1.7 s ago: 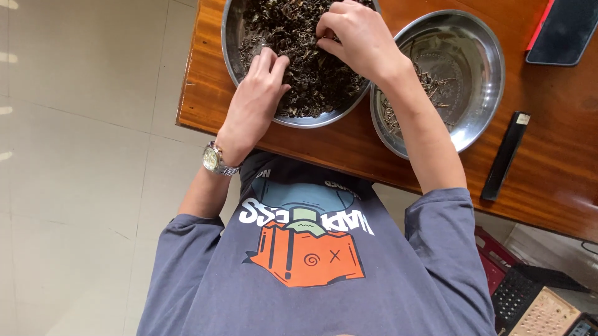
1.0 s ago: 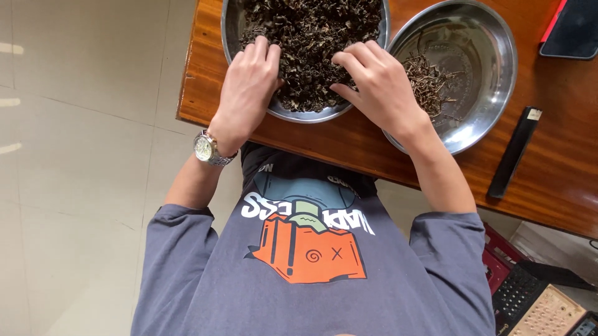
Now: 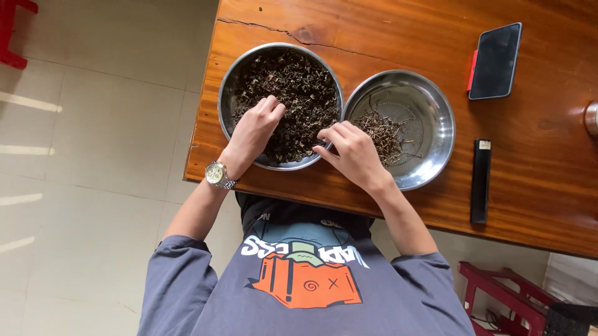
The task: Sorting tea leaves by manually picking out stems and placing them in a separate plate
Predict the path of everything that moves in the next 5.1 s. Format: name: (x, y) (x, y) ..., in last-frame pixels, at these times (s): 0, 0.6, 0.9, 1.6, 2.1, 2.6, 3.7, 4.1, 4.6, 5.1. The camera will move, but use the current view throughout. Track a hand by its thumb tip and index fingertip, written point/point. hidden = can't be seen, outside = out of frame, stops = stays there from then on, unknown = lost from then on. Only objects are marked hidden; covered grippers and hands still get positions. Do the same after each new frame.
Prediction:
thin tea stem: hidden (285, 123) (289, 125) (279, 121) (330, 120) (386, 145) hidden hidden hidden hidden
thin tea stem: hidden hidden hidden hidden hidden hidden hidden (284, 110) (379, 132) hidden
left hand: (277, 116)/(277, 115) (290, 124)/(286, 122) (290, 125)/(288, 124) (277, 125)/(280, 120) (296, 115)/(297, 117) (278, 90)/(273, 86) (280, 110)/(275, 110) (280, 113)/(278, 111) (276, 115)/(275, 113) (267, 111)/(271, 114)
right hand: (316, 146)/(319, 137) (285, 134)/(287, 124) (291, 130)/(288, 123) (280, 122)/(281, 122) (330, 118)/(333, 123) (389, 145)/(390, 146) (316, 116)/(319, 108) (290, 107)/(298, 107) (382, 132)/(383, 133) (343, 132)/(348, 130)

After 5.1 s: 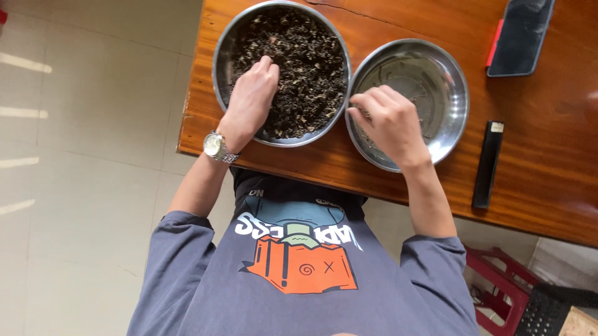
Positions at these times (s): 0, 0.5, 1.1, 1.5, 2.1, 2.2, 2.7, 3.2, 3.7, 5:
left hand: (266, 81)/(271, 84) (274, 79)/(276, 78) (287, 112)/(272, 85) (284, 100)/(271, 88) (276, 81)/(274, 85) (275, 81)/(274, 83) (267, 82)/(275, 84) (275, 86)/(275, 84) (278, 92)/(282, 88) (306, 110)/(307, 101)
right hand: (348, 108)/(354, 106) (292, 89)/(294, 78) (358, 104)/(362, 105) (379, 124)/(381, 123) (374, 111)/(379, 112) (366, 108)/(371, 109) (348, 111)/(355, 112) (355, 125)/(356, 122) (341, 126)/(342, 123) (303, 115)/(306, 108)

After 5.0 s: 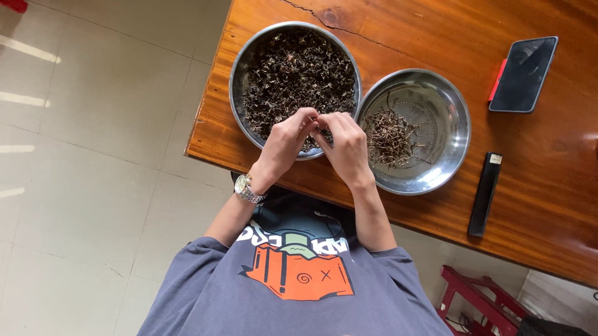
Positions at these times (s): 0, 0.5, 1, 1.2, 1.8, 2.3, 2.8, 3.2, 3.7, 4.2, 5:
thin tea stem: (317, 122) (313, 123) (311, 120) (311, 118) (310, 118) (312, 119) (402, 136) hidden hidden hidden hidden
left hand: (317, 125)/(319, 117) (314, 126)/(316, 118) (310, 125)/(316, 114) (310, 124)/(315, 112) (308, 120)/(311, 117) (310, 120)/(312, 118) (287, 137)/(278, 106) (280, 121)/(283, 105) (278, 119)/(283, 102) (294, 133)/(290, 89) (294, 113)/(296, 91)
right hand: (313, 129)/(317, 123) (314, 126)/(316, 126) (314, 123)/(314, 122) (314, 123)/(314, 122) (312, 120)/(313, 123) (314, 120)/(317, 123) (401, 135)/(404, 137) (331, 121)/(332, 71) (298, 125)/(290, 81) (309, 120)/(302, 91) (301, 107)/(294, 96)

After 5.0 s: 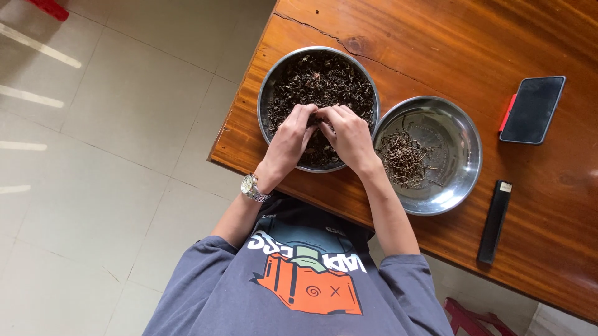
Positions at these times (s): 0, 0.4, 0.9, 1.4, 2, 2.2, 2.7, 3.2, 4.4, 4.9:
dark tea sprig with stem: (316, 116) (317, 117) (320, 119) (321, 119) (322, 119) (323, 117) (323, 115) (329, 118) hidden hidden
left hand: (314, 129)/(319, 109) (315, 125)/(319, 112) (317, 123)/(320, 114) (321, 127)/(325, 118) (320, 127)/(325, 115) (321, 126)/(326, 114) (324, 122)/(325, 114) (324, 118)/(322, 113) (313, 127)/(321, 103) (315, 119)/(317, 111)
right hand: (321, 123)/(316, 113) (324, 123)/(319, 115) (326, 121)/(325, 116) (323, 120)/(323, 118) (322, 121)/(326, 119) (322, 120)/(327, 118) (324, 117)/(325, 117) (332, 119)/(332, 118) (322, 124)/(320, 105) (325, 123)/(325, 105)

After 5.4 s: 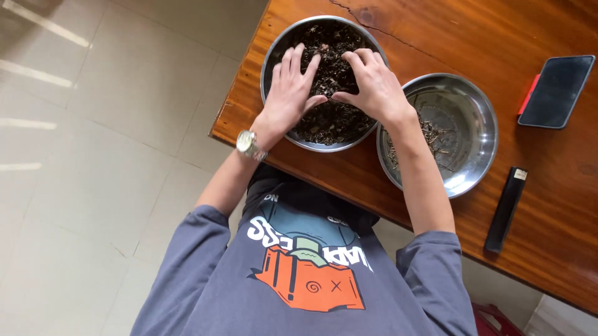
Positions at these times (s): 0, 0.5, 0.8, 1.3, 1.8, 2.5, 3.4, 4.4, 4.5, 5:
thin tea stem: hidden hidden hidden hidden hidden hidden (330, 74) (395, 120) hidden hidden
left hand: (323, 96)/(316, 55) (324, 98)/(326, 51) (326, 93)/(330, 58) (322, 81)/(325, 67) (313, 65)/(309, 63) (307, 69)/(304, 64) (326, 74)/(325, 71) (307, 71)/(306, 78) (310, 77)/(306, 79) (317, 89)/(311, 82)
right hand: (336, 97)/(345, 56) (331, 94)/(334, 57) (333, 89)/(332, 63) (339, 104)/(336, 82) (355, 92)/(358, 82) (349, 92)/(352, 82) (328, 87)/(336, 79) (396, 123)/(399, 121) (379, 113)/(386, 111) (329, 97)/(330, 82)

